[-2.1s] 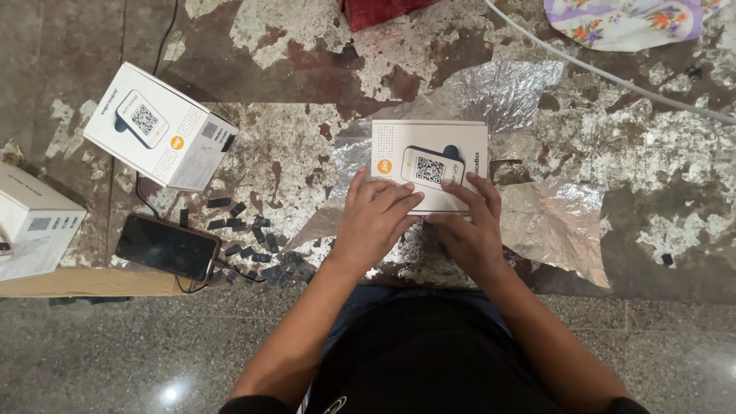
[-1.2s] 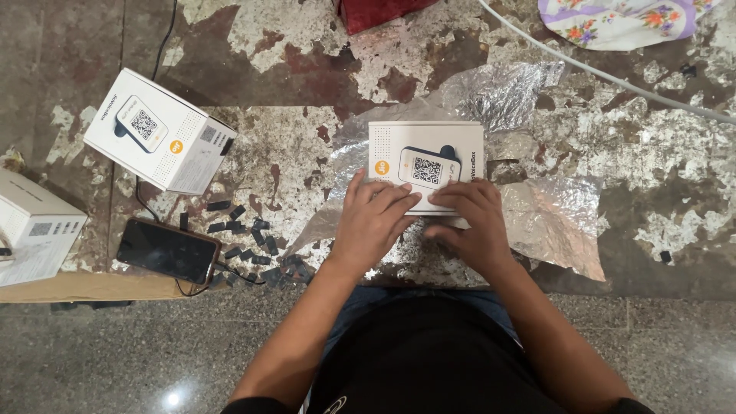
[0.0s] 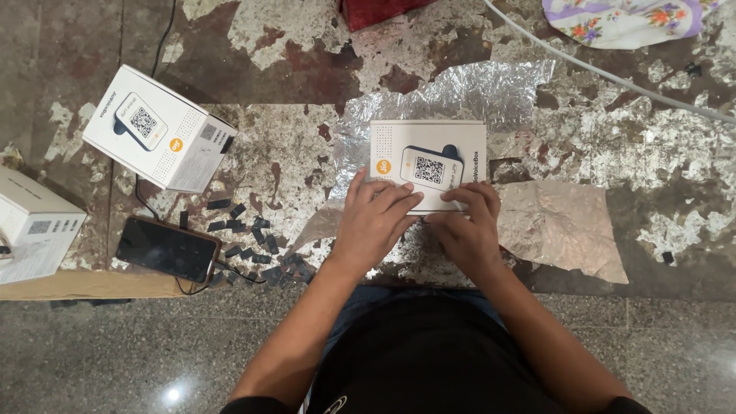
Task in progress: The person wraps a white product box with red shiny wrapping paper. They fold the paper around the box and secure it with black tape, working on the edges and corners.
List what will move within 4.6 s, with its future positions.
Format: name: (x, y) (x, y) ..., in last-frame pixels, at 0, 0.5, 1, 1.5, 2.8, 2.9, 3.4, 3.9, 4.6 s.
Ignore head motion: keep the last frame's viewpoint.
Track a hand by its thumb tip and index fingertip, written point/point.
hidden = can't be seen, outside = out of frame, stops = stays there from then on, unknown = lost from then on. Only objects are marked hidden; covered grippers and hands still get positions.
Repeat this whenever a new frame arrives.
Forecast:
white product box with QR code: (428, 166) (429, 167) (427, 169) (427, 170) (418, 155) (419, 154) (423, 163) (424, 164) (424, 176)
left hand: (415, 222)/(420, 197) (416, 233)/(420, 197) (420, 226)/(420, 198) (420, 226)/(419, 201) (414, 216)/(414, 195) (414, 219)/(413, 198) (416, 227)/(415, 199) (418, 226)/(417, 198) (402, 240)/(395, 216)
right hand: (431, 225)/(431, 220) (429, 220)/(437, 212) (426, 219)/(436, 211) (428, 211)/(438, 193) (415, 213)/(475, 130) (416, 213)/(471, 128) (422, 210)/(473, 132) (423, 219)/(473, 133) (498, 222)/(506, 202)

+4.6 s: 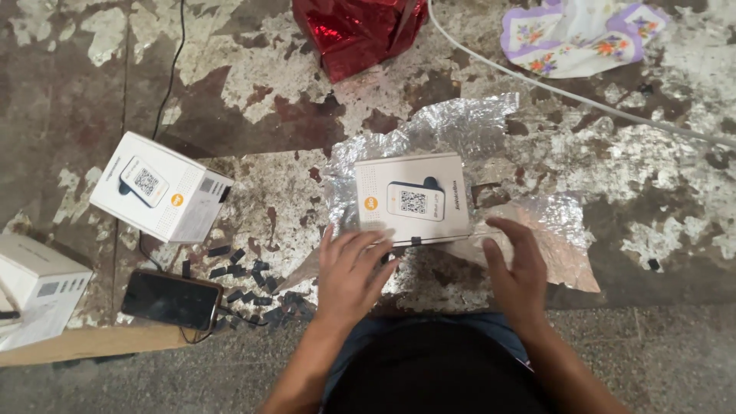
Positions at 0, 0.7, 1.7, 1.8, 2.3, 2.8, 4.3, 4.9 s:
left hand: (398, 264)/(390, 242) (218, 267)/(214, 256) (207, 255)/(205, 243) (211, 255)/(207, 245) (214, 255)/(208, 248) (205, 260)/(200, 257) (209, 255)/(199, 247) (221, 242)/(211, 239)
right hand: (488, 241)/(493, 221) (445, 280)/(447, 265) (443, 286)/(442, 267) stops

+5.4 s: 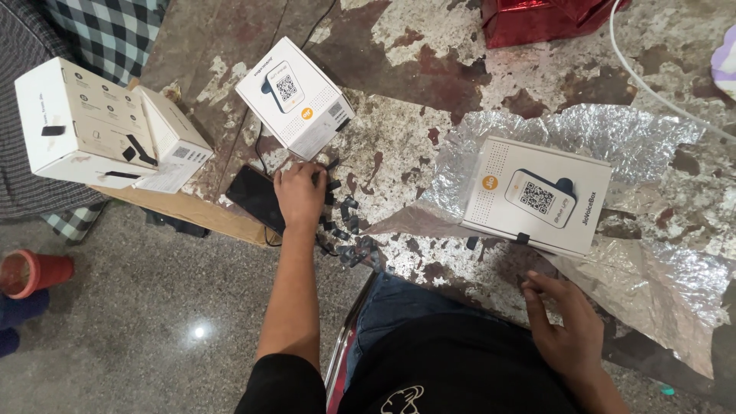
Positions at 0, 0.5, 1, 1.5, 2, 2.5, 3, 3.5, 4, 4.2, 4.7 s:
white product box with QR code: (537, 197) (537, 197) (537, 197) (537, 197) (537, 197) (539, 199) (531, 194) (523, 198) (524, 199) (524, 200) (516, 197)
red and silver foil wrapping paper: (603, 244) (603, 244) (603, 244) (603, 244) (603, 244) (603, 244) (608, 235) (613, 230) (624, 231) (624, 230) (630, 233)
piece of black tape: (316, 176) (434, 204) (470, 230) (512, 261) (514, 263) (546, 218) (543, 211) (542, 215) (543, 214) (548, 207) (547, 174)
left hand: (322, 172)/(319, 171) (423, 213)/(428, 212) (487, 262)/(492, 256) (498, 265)/(493, 243) (503, 261)/(505, 241) (519, 120)/(534, 97) (533, 123)/(539, 116) (516, 142)/(519, 137) (528, 174)/(528, 154) (530, 174)/(530, 154) (521, 168)/(523, 148)
right hand: (527, 290)/(534, 273) (528, 268)/(528, 252) (502, 274)/(502, 261) (508, 289)/(513, 274) (510, 281)/(523, 265) (526, 249)/(544, 219) (529, 241)/(551, 208) (534, 239)/(553, 207) (532, 240)/(553, 206) (540, 233)/(546, 206) (544, 193)/(552, 174)

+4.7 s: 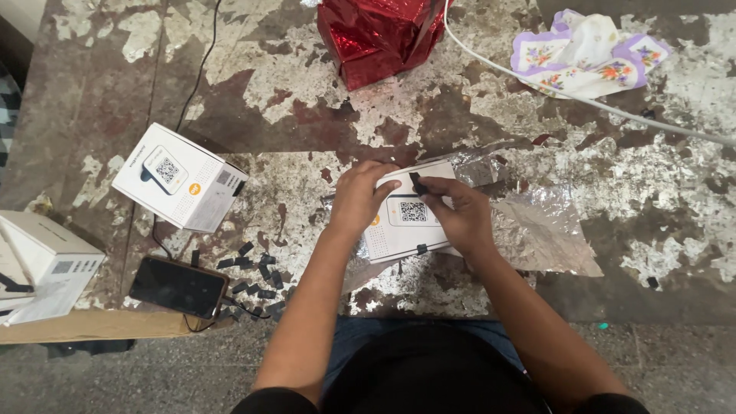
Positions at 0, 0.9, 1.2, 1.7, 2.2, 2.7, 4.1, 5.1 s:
red and silver foil wrapping paper: (495, 212) (506, 200) (508, 196) (505, 190) (511, 191) (515, 191) (500, 197) (501, 199)
piece of black tape: (416, 183) (407, 152) (405, 152) hidden hidden hidden (406, 171) (409, 172)
right hand: (423, 200)/(423, 183) (402, 145)/(401, 139) (399, 146)/(401, 140) (396, 150)/(398, 140) (400, 153)/(401, 144) (404, 161)/(406, 152) (413, 182)/(414, 174) (422, 195)/(412, 183)

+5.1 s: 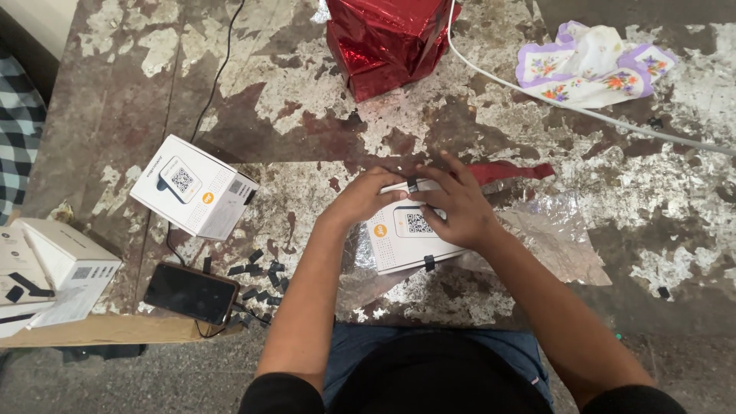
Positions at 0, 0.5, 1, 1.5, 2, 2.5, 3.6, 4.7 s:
white product box with QR code: (419, 224) (419, 222) (418, 221) (420, 221) (419, 221) (419, 220) (416, 230) (407, 238)
red and silver foil wrapping paper: (504, 213) (505, 210) (512, 207) (513, 205) (518, 205) (525, 205) (500, 220) (502, 230)
piece of black tape: (413, 186) (412, 189) (411, 190) (408, 179) (410, 164) (409, 173) hidden hidden
right hand: (426, 208)/(416, 197) (421, 206)/(420, 182) (410, 184)/(412, 174) (410, 174)/(407, 164) (414, 155)/(411, 142) (412, 173)/(407, 162) (405, 234)/(416, 196) (405, 228)/(412, 197)

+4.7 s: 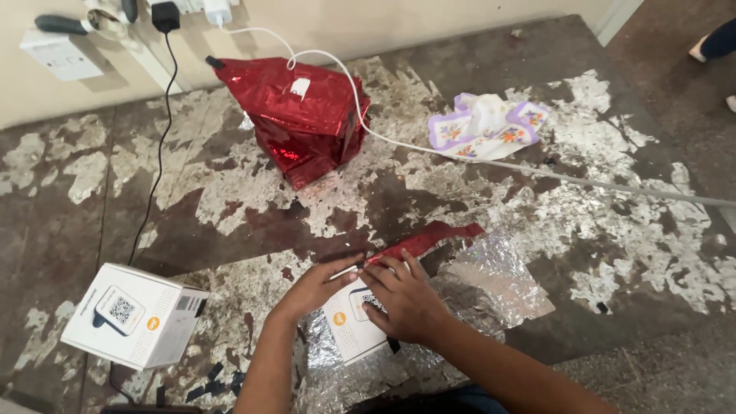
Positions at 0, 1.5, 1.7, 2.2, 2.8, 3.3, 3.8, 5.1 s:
white product box with QR code: (371, 312) (369, 291) (371, 290) (368, 286) (378, 290) stops
red and silver foil wrapping paper: (457, 287) (450, 271) (449, 270) (456, 276) (452, 286) stops
piece of black tape: (393, 344) (393, 344) (393, 344) (393, 344) (398, 330) (448, 325) (435, 320) hidden
left hand: (356, 278)/(360, 260) (353, 253)/(351, 258) (357, 253)/(357, 246) (386, 404)/(381, 385) (389, 412)/(385, 382) (385, 403)/(383, 385) (380, 386)/(376, 377) (385, 348)/(380, 326)
right hand: (364, 307)/(365, 273) (365, 295)/(365, 259) (365, 295)/(364, 257) (388, 268)/(381, 253) (405, 341)/(420, 327) (453, 348)/(464, 325) (437, 349)/(440, 337) (419, 374)/(409, 356)

